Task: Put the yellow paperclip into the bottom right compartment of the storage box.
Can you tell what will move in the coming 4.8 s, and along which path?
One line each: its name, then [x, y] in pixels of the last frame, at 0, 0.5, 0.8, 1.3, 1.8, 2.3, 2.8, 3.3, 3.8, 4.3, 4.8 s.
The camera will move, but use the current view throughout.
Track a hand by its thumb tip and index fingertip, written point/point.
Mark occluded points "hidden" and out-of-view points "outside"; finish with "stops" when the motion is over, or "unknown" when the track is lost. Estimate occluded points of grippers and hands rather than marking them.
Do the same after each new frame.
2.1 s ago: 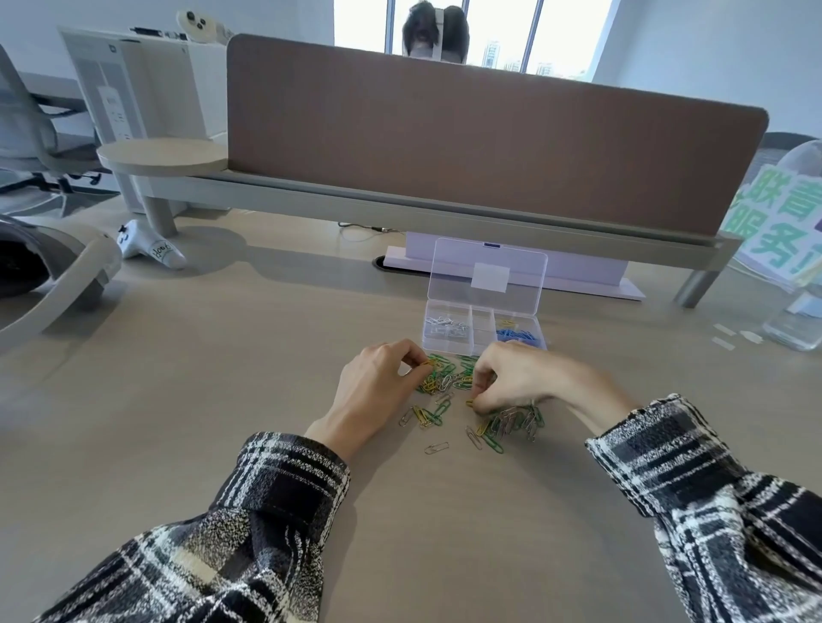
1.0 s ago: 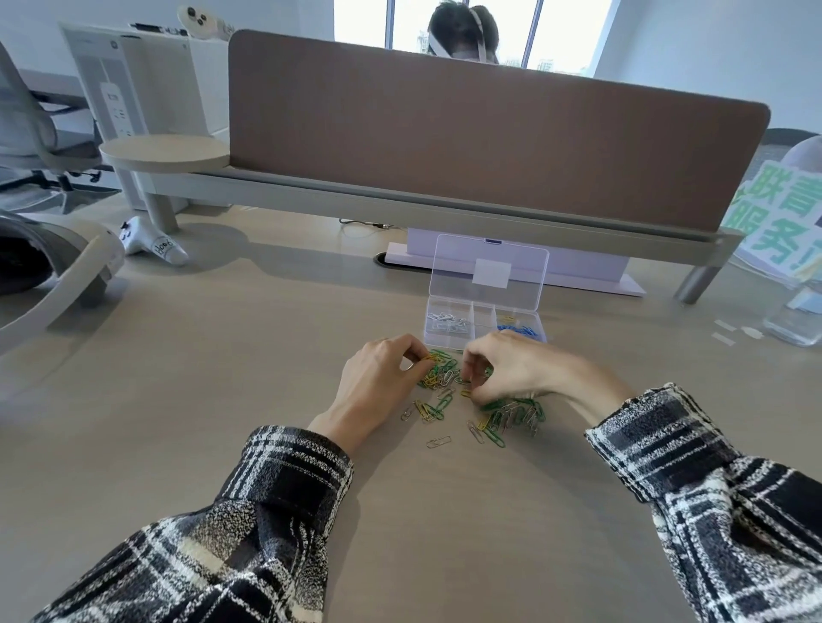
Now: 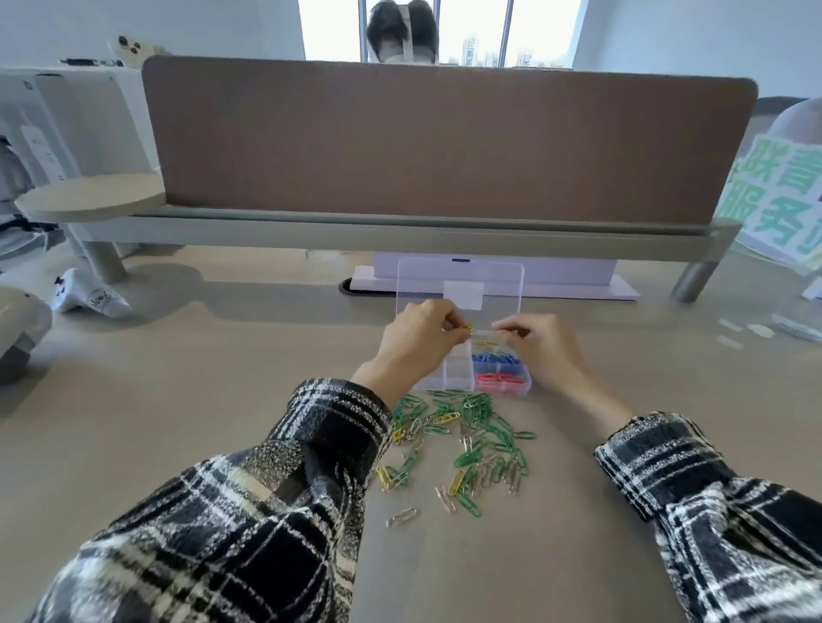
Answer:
yellow paperclip: [469, 329] [493, 340] [491, 345] hidden hidden hidden hidden hidden hidden hidden hidden
small bunch of yellow paperclips: [384, 477] [384, 477] [384, 477] [384, 477] [388, 471] [379, 420] [382, 428] [380, 425] [384, 441] [393, 415] [398, 411]
left hand: [467, 329]/[462, 330] [495, 327]/[493, 324] [463, 312]/[464, 319] [379, 442]/[393, 433] [386, 469]/[382, 463] [376, 417]/[386, 408] [375, 420]/[385, 416] [377, 419]/[379, 420] [383, 428]/[378, 428] [385, 415]/[383, 419] [398, 412]/[388, 408]
right hand: [499, 333]/[491, 329] [546, 321]/[538, 311] [525, 345]/[514, 336] [436, 438]/[425, 431] [399, 430]/[391, 420] [415, 411]/[407, 405] [404, 421]/[400, 411] [416, 412]/[413, 404] [425, 407]/[415, 403] [409, 416]/[398, 403] [409, 415]/[402, 405]

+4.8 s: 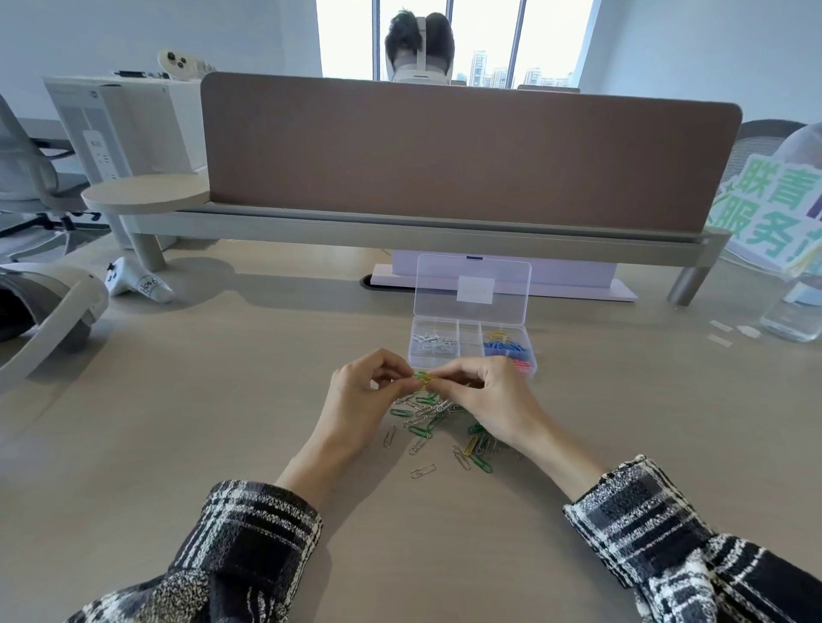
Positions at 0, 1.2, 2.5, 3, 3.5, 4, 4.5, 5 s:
small bunch of yellow paperclips: [423, 379] [498, 334] stops
yellow paperclip: [471, 444] [471, 444] hidden hidden hidden [452, 399] [447, 387] [444, 390]
left hand: [421, 383]/[413, 378] [422, 391]/[427, 382] [440, 403]/[439, 394] [431, 390]/[424, 391] [423, 386]/[427, 384] [431, 395]/[440, 389] [432, 390]/[436, 383] [429, 384]/[432, 376]
right hand: [431, 385]/[424, 377] [461, 388]/[455, 382] [470, 439]/[466, 437] [458, 414]/[463, 416] [462, 419]/[456, 420] [456, 406]/[461, 404] [448, 398]/[454, 395] [447, 397]/[453, 394]

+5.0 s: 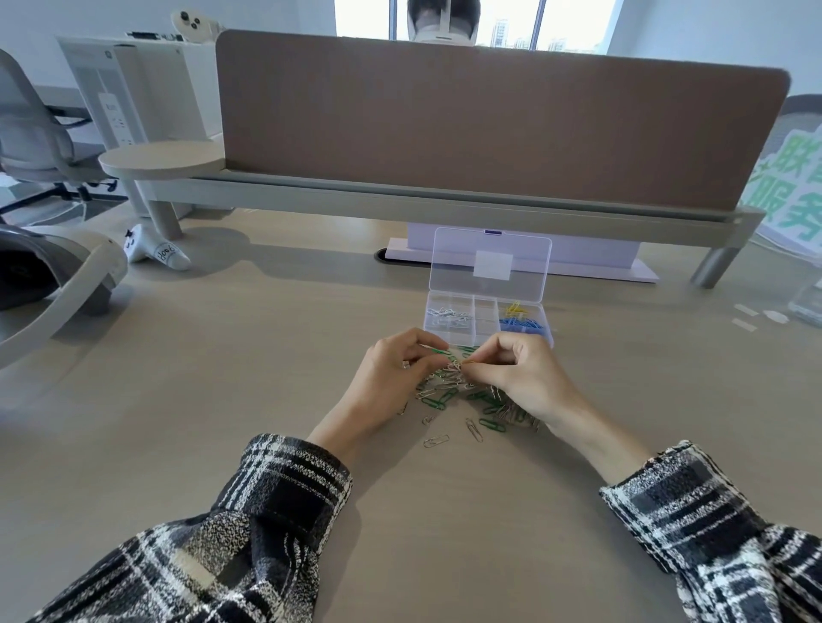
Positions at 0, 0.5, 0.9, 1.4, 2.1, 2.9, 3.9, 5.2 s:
yellow paperclip: [459, 364] [462, 358] [461, 360] [521, 310] [516, 310] hidden hidden hidden
blue paperclip: hidden hidden hidden [421, 358] [421, 358] [421, 358] [461, 346] [457, 348]
left hand: [444, 357]/[447, 349] [452, 353]/[455, 360] [449, 355]/[449, 365] [440, 295]/[443, 306] [417, 293]/[434, 288] [408, 343]/[413, 346] [451, 344]/[453, 341] [449, 346]/[447, 354]
right hand: [462, 370]/[468, 367] [465, 363]/[471, 361] [468, 366]/[471, 354] [528, 315]/[525, 307] [532, 296]/[522, 287] [520, 362]/[506, 351] [470, 346]/[469, 340] [463, 354]/[459, 335]

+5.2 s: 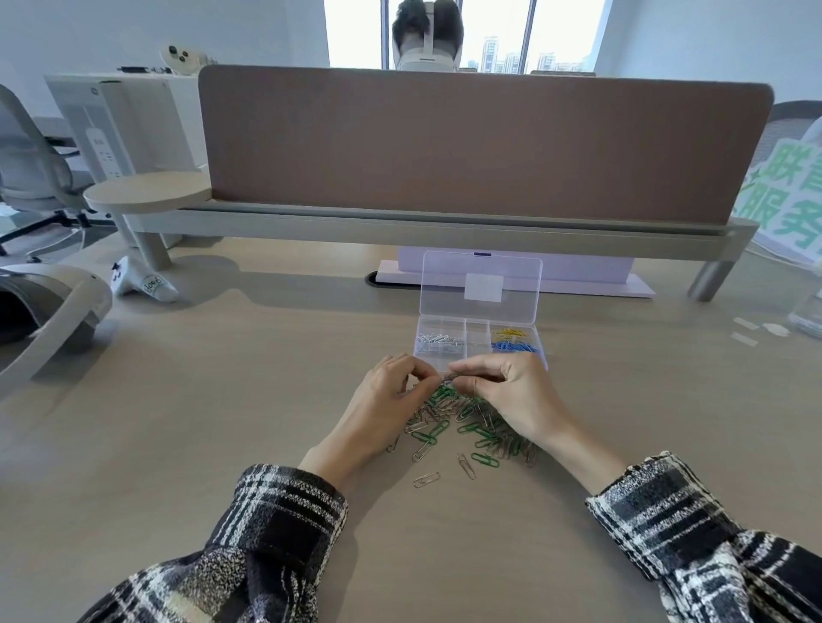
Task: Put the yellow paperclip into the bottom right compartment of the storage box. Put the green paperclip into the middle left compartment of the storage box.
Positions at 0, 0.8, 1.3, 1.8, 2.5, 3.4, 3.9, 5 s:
blue paperclip: [447, 378] [453, 375] [449, 377] [448, 376] [524, 343] [510, 343] hidden hidden
left hand: [438, 376]/[437, 384] [423, 379]/[421, 384] [445, 382]/[447, 377] [444, 379]/[445, 371] [435, 329]/[437, 329] [410, 337]/[435, 322] [410, 337]/[433, 325] [383, 353]/[402, 351]
right hand: [453, 384]/[449, 364] [455, 381]/[458, 363] [451, 383]/[453, 365] [453, 381]/[454, 368] [529, 347]/[529, 338] [521, 324]/[520, 317] [528, 324]/[523, 318] [472, 330]/[465, 326]

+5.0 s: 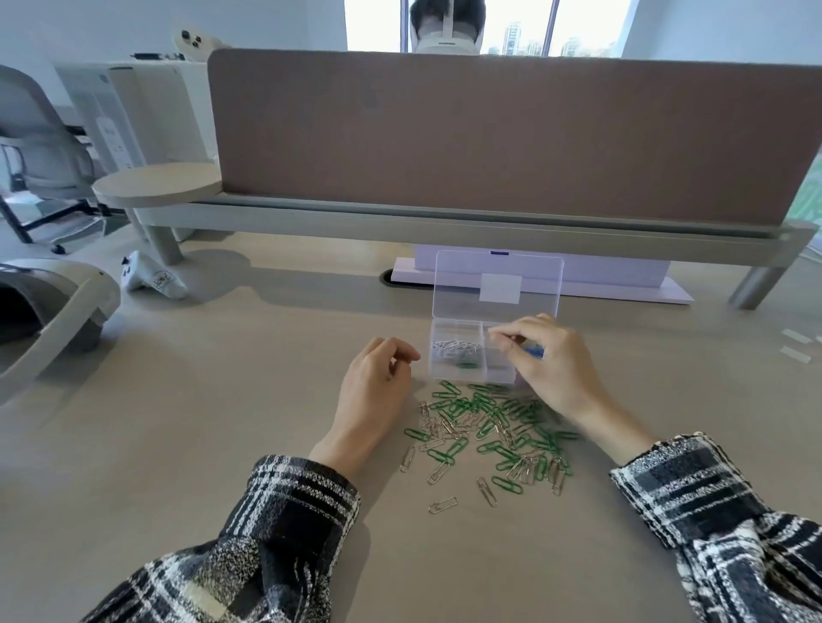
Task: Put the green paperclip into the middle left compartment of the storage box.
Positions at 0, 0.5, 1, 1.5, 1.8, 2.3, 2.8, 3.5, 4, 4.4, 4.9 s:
green paperclip: hidden hidden hidden hidden hidden hidden [471, 405] [467, 403] [469, 401] [469, 381] [457, 347]
green paperclip: hidden hidden hidden hidden hidden hidden [537, 418] [537, 420] [531, 404] [518, 377] [474, 345]
left hand: [397, 361]/[418, 360] [442, 390]/[439, 381] [449, 389]/[444, 386] [448, 396]/[449, 394] [451, 388]/[450, 388] [448, 377]/[443, 382] [467, 395]/[470, 392] [467, 399]/[468, 390] [467, 396]/[464, 391] [460, 377]/[463, 379] [451, 344]/[454, 343]
right hand: [495, 340]/[487, 335] [557, 396]/[545, 392] [539, 408]/[534, 406] [549, 409]/[534, 409] [569, 406]/[545, 405] [560, 412]/[551, 411] [549, 423]/[532, 417] [536, 423]/[539, 417] [531, 405]/[538, 408] [524, 381]/[512, 378] [475, 348]/[469, 343]

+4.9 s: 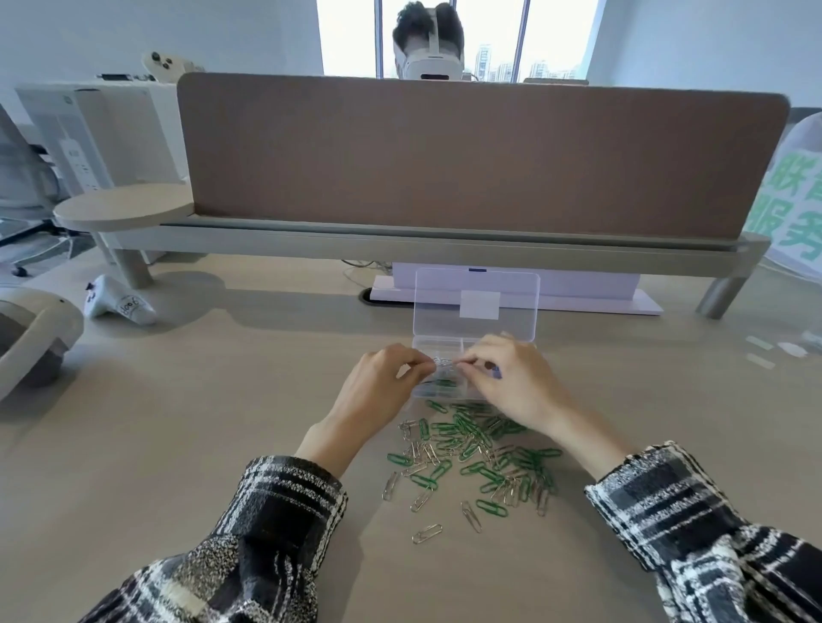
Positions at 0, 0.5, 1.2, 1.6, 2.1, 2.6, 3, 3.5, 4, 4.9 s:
green paperclip: [437, 366] [447, 386] hidden hidden hidden hidden hidden hidden hidden hidden
green paperclip: [453, 364] [449, 391] hidden hidden hidden hidden hidden hidden hidden hidden
small bunch of green paperclips: hidden [475, 411] [459, 411] [461, 415] [455, 420] [454, 420] [450, 418] [457, 395] [452, 370] [448, 390]
small bunch of green paperclips: hidden [438, 408] [426, 419] [428, 429] [429, 428] [439, 431] [439, 429] [441, 427] [429, 422] [446, 382]
left hand: [431, 363]/[434, 362] [432, 401]/[442, 393] [426, 402]/[428, 403] [424, 420]/[436, 419] [429, 408]/[428, 410] [441, 420]/[443, 417] [440, 423]/[445, 415] [441, 424]/[442, 416] [439, 419]/[439, 420] [446, 372]/[440, 369]
right hand: [455, 367]/[449, 362] [475, 405]/[478, 406] [458, 398]/[465, 402] [465, 402]/[476, 411] [459, 406]/[470, 413] [449, 426]/[455, 412] [457, 408]/[466, 410] [464, 392]/[469, 395] [458, 368]/[455, 370] [486, 404]/[482, 404]

